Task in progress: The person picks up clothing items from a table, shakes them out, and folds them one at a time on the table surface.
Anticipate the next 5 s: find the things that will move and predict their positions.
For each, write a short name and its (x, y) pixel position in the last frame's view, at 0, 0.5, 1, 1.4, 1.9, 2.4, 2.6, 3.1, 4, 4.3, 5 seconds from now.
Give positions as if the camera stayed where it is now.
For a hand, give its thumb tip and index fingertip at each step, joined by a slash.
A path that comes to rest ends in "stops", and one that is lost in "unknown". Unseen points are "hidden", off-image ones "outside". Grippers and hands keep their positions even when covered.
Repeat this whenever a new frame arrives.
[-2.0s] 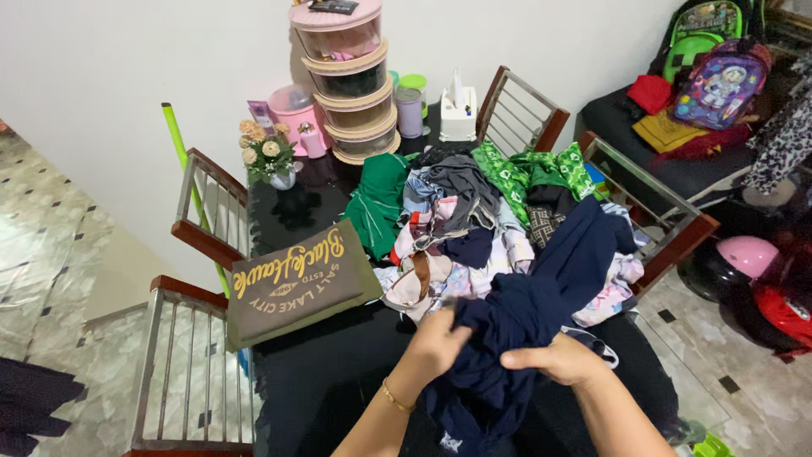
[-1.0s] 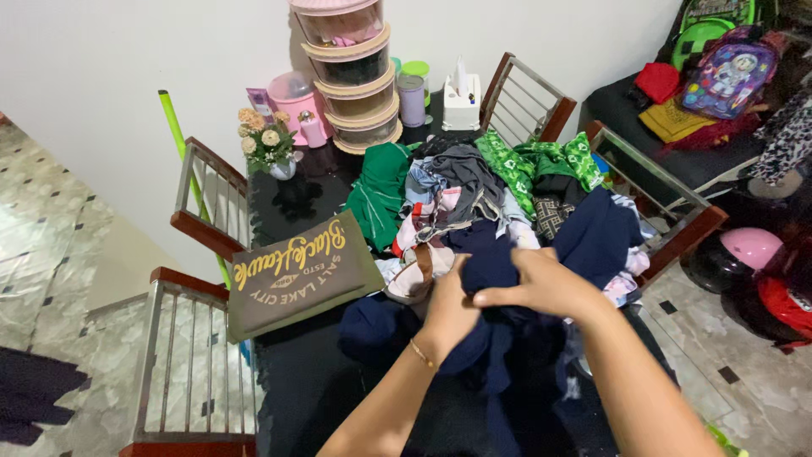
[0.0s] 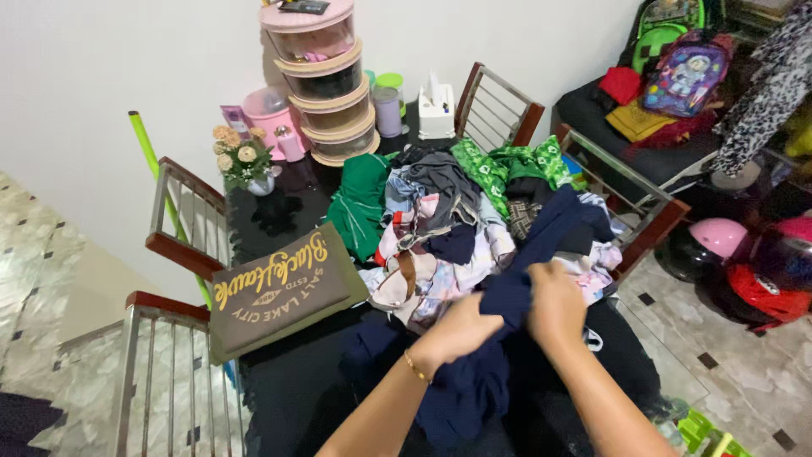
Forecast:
navy blue pants: (488, 333) (508, 327) (483, 340) (471, 349) (472, 362) (464, 344) (447, 330) (452, 346) (455, 371) (460, 380) (467, 386)
left hand: (497, 316)/(499, 307) (505, 308)/(513, 293) (458, 326)/(465, 300) (440, 322)/(446, 295) (444, 355)/(449, 321) (425, 312)/(430, 279) (401, 282)/(406, 256) (437, 317)/(414, 267) (421, 341)/(419, 306) (440, 352)/(439, 315) (468, 357)/(467, 327)
right hand: (531, 306)/(528, 277) (518, 322)/(527, 297) (503, 352)/(508, 306) (488, 376)/(479, 356) (491, 348)/(486, 330) (497, 290)/(496, 277) (473, 340)/(460, 295) (464, 275)/(459, 258) (478, 347)/(485, 319) (508, 346)/(499, 309) (496, 328)/(505, 306)

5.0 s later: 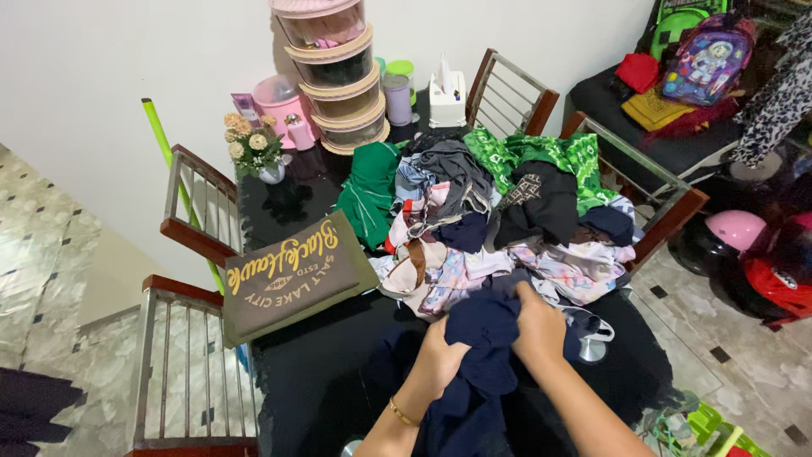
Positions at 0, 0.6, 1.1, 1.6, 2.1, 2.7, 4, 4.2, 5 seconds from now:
navy blue pants: (475, 374) (472, 373) (471, 363) (473, 373) (462, 374) (468, 366) (443, 354) (433, 368) (449, 359)
left hand: (476, 346)/(475, 316) (467, 345)/(463, 313) (463, 332)/(458, 305) (457, 330)/(446, 294) (447, 304)/(450, 298) (446, 341)/(459, 308) (415, 309)/(418, 293) (393, 316)/(402, 302) (435, 287)/(434, 290)
right hand: (504, 318)/(514, 295) (501, 320)/(496, 292) (499, 330)/(487, 293) (508, 310)/(502, 280) (471, 344)/(458, 318) (489, 333)/(473, 306) (503, 263)/(495, 278) (513, 281)/(509, 292) (483, 270)/(486, 285)

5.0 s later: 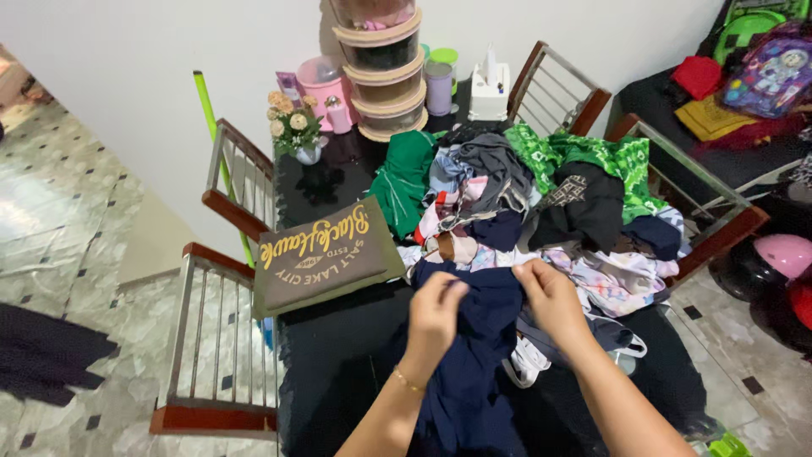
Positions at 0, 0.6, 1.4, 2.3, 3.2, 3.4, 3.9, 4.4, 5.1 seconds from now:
navy blue pants: (472, 355) (464, 369) (470, 360) (458, 352) (461, 372) (462, 379) (472, 367) (440, 292) (474, 370)
left hand: (463, 283)/(461, 285) (449, 282)/(458, 296) (479, 334)/(462, 285) (430, 279)/(437, 277) (437, 313)/(434, 303) (458, 319)/(460, 296) (465, 346)/(452, 325) (366, 288)/(359, 269) (434, 361)/(478, 347)
right hand: (514, 269)/(515, 286) (475, 326)/(476, 319) (496, 308)/(489, 307) (499, 301)/(493, 284) (540, 308)/(529, 285) (548, 309)/(529, 286) (480, 350)/(467, 304) (601, 246)/(589, 217) (492, 355)/(484, 359)

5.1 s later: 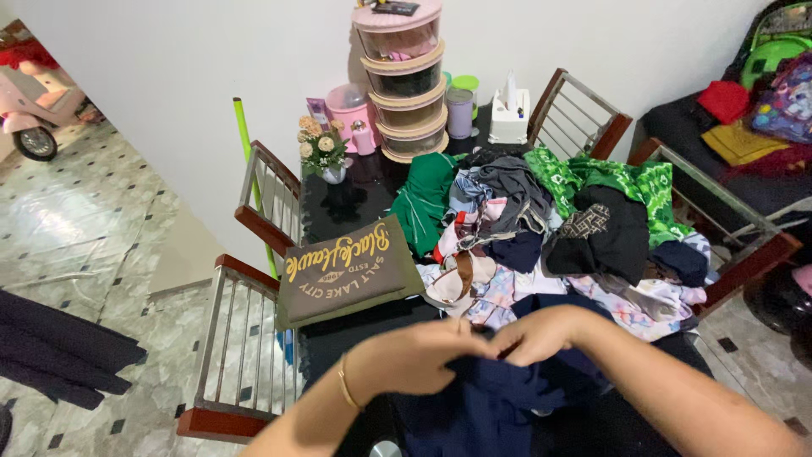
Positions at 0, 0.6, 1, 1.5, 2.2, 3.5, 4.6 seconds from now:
navy blue pants: (488, 387) (488, 285) (524, 169) (548, 170) (465, 116) (494, 192) (503, 134)
left hand: (450, 375)/(493, 363) (451, 189)/(452, 163) (437, 121)/(403, 115) (389, 86)/(377, 63) outside outside (374, 154)/(410, 149)
right hand: (507, 373)/(499, 377) (537, 144)/(550, 135) outside outside outside outside outside

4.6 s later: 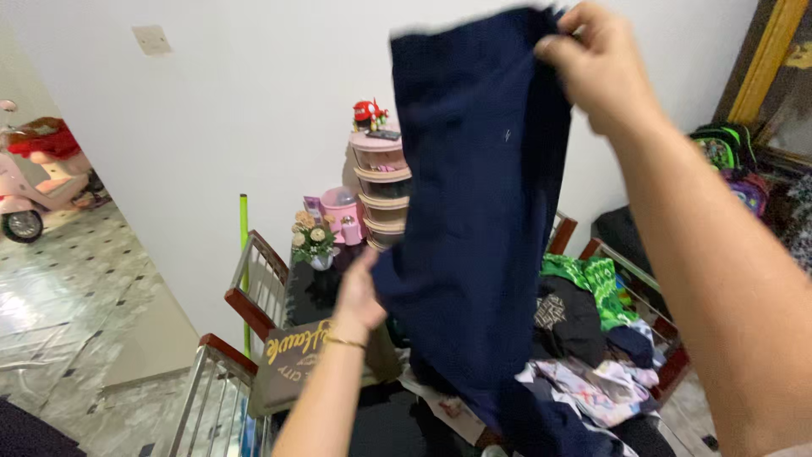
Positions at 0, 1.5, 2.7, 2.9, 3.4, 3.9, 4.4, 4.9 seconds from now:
navy blue pants: (476, 235) (500, 416) (501, 418) (508, 420) (518, 411) (510, 409) (498, 414) (481, 438)
left hand: (373, 246)/(403, 243) outside outside outside outside outside outside outside
right hand: (542, 49)/(554, 43) (586, 306)/(613, 285) outside/(400, 432) outside outside (481, 419)/(469, 414) (446, 453)/outside outside

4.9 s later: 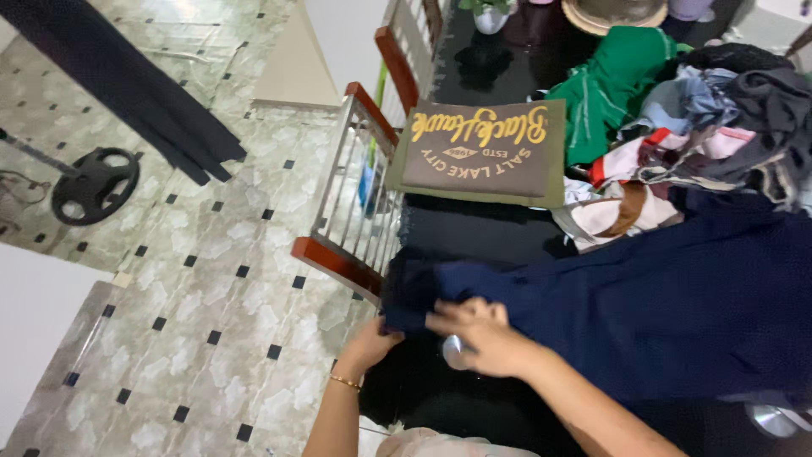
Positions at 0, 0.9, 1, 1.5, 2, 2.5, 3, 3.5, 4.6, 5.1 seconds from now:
navy blue pants: (622, 317) (670, 319) (665, 315) (608, 388) (619, 398) (606, 362) (677, 378) (698, 392) (619, 364) (625, 363)
left hand: (398, 332)/(394, 331) (427, 330)/(402, 334) (419, 327)/(397, 333) (334, 370)/(322, 361) (342, 349)/(343, 351) (311, 330)/(311, 324) (579, 233)/(549, 183) (574, 310)/(557, 269) (572, 286)/(548, 260) (568, 276)/(558, 268)
right hand: (463, 338)/(439, 301) outside outside (751, 372)/(778, 354) (679, 322)/(673, 302) (612, 285)/(637, 261) (558, 416)/(553, 387) (779, 411)/(753, 389) outside/(797, 353) outside

